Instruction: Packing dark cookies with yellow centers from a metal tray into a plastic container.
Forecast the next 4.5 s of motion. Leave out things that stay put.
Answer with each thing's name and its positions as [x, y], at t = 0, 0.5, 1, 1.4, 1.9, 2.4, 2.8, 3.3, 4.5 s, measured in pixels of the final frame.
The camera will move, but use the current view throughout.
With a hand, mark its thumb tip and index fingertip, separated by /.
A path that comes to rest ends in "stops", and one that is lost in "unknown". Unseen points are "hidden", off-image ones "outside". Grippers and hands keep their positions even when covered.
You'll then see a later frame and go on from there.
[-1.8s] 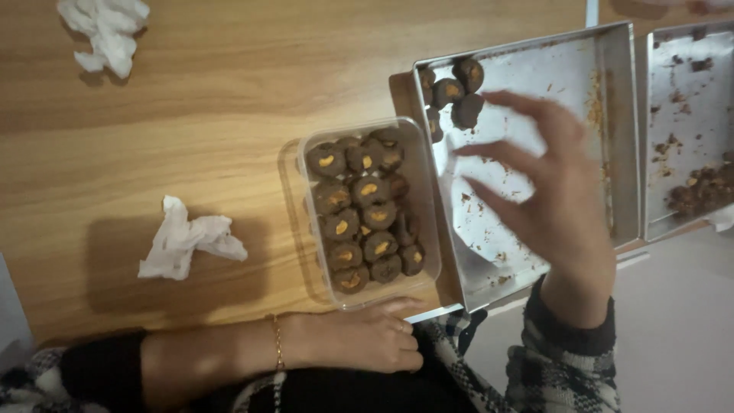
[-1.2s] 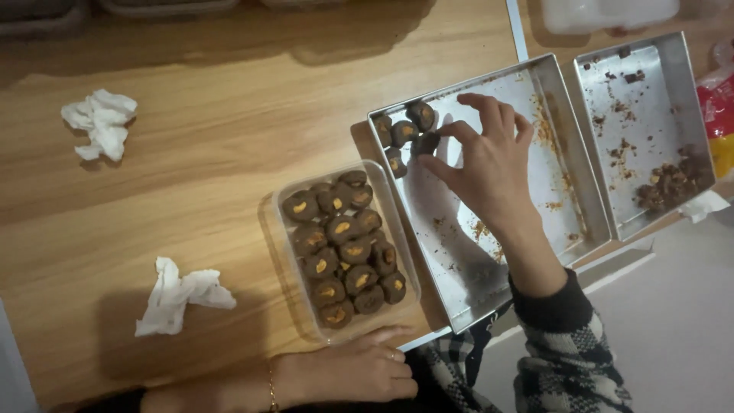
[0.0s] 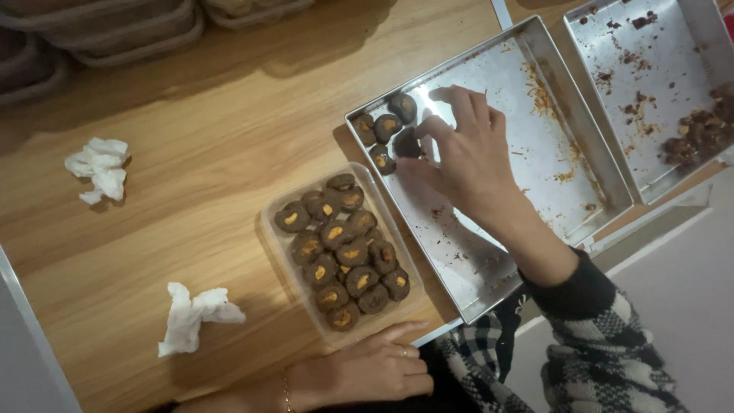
dark cookie with yellow center: [407, 143] [419, 140] [439, 151] [436, 168] [435, 168] [434, 167] [434, 167] [431, 168] [363, 219]
left hand: [422, 366]/[423, 384] [429, 385]/[423, 391] [434, 375]/[426, 387] [432, 377]/[423, 388] [426, 376]/[421, 387] [423, 364]/[421, 383] stops
right hand: [402, 163]/[424, 136] [424, 145]/[432, 145] [464, 156]/[464, 143] [446, 184]/[433, 152] [397, 172]/[402, 155] [420, 140]/[426, 133] [452, 172]/[436, 143] [440, 186]/[429, 155] [374, 234]/[350, 203]

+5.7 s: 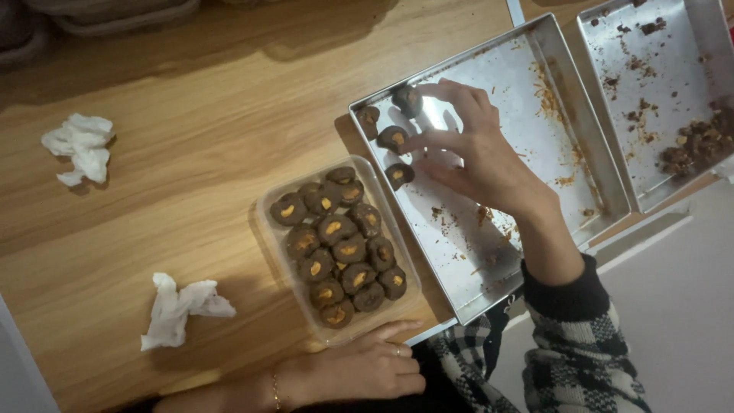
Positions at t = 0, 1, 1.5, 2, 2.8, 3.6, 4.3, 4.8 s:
dark cookie with yellow center: [399, 176] [405, 190] [404, 192] [404, 192] [405, 190] [353, 189] stops
right hand: [417, 163]/[403, 154] [410, 184]/[431, 187] [411, 201]/[401, 169] [401, 216]/[395, 176] [409, 209]/[396, 177] [366, 210]/[334, 179] [359, 211]/[354, 179] [367, 232]/[373, 208]

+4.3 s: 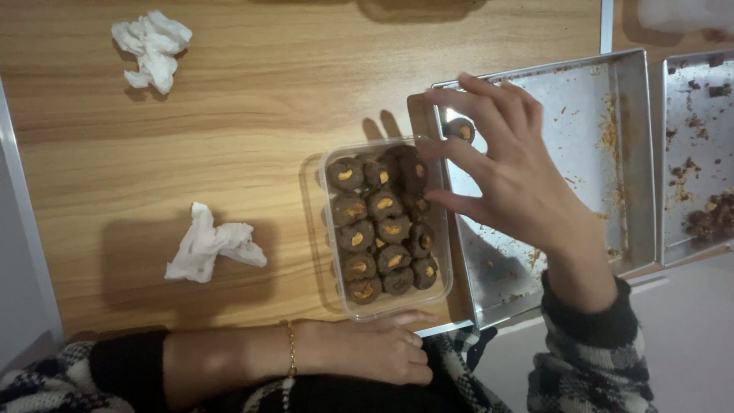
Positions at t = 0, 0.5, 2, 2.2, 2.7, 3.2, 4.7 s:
dark cookie with yellow center: [414, 172] [416, 171] [430, 184] [433, 188] hidden hidden [430, 173]
left hand: [423, 363]/[414, 375] [420, 359]/[413, 373] [446, 309]/[434, 255] [455, 310]/[438, 248] [456, 311]/[435, 246] [453, 311]/[437, 245] [355, 146]/[355, 128]
right hand: [421, 196]/[434, 162] [421, 218]/[438, 197] [443, 189]/[438, 174] [442, 193]/[436, 181] [436, 178]/[443, 189] [434, 181]/[437, 176] [476, 151]/[475, 122]

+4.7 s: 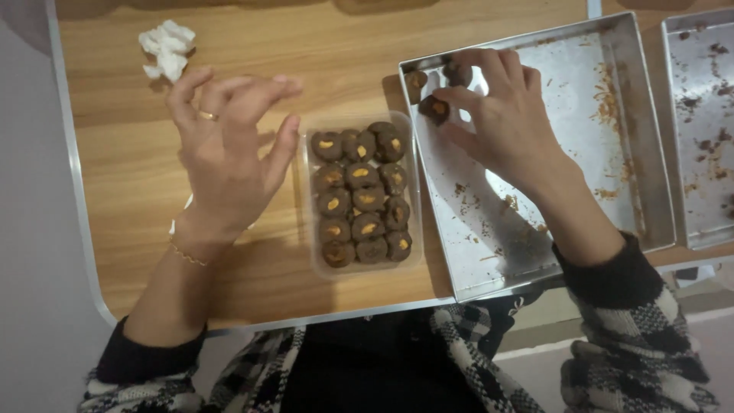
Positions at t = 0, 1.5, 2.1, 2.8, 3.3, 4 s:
dark cookie with yellow center: [435, 109] [359, 229] [359, 239] [356, 230] [364, 227] [363, 197]
left hand: [298, 108]/[282, 85] [240, 132]/[195, 105] [267, 123]/[221, 101] [279, 121]/[249, 99] [279, 119]/[254, 98] [264, 117]/[241, 96]
right hand: [446, 126]/[438, 96] [374, 253]/[333, 226] [335, 265]/[342, 218] [335, 249]/[341, 230] [339, 260]/[339, 241] [496, 54]/[464, 51]

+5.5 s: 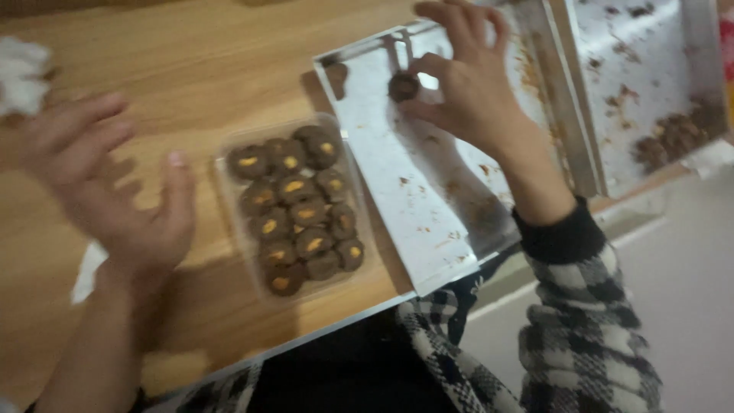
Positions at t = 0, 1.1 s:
dark cookie with yellow center: [404, 87] [319, 254]
left hand: [166, 147]/[122, 130] [192, 139]/[155, 127]
right hand: [403, 106]/[415, 75] [338, 272]/[330, 237]

